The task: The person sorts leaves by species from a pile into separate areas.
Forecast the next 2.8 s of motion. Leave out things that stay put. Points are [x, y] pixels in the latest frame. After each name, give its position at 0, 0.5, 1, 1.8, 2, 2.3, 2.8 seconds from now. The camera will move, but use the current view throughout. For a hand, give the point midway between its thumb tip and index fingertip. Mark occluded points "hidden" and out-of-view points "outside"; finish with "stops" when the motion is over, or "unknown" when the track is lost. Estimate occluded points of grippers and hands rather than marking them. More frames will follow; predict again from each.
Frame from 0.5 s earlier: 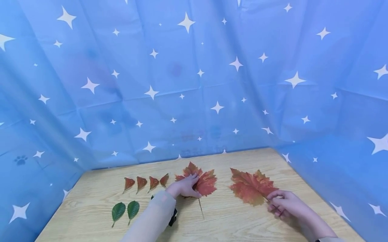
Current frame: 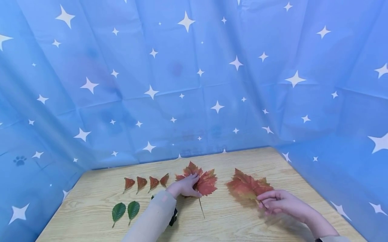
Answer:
large red-orange maple leaf: [249, 186] [257, 183] [261, 173] [243, 167] [240, 170] [238, 171] [239, 173]
right hand: [267, 202] [268, 201] [271, 192] [253, 183] [251, 185] [250, 186] [250, 190]

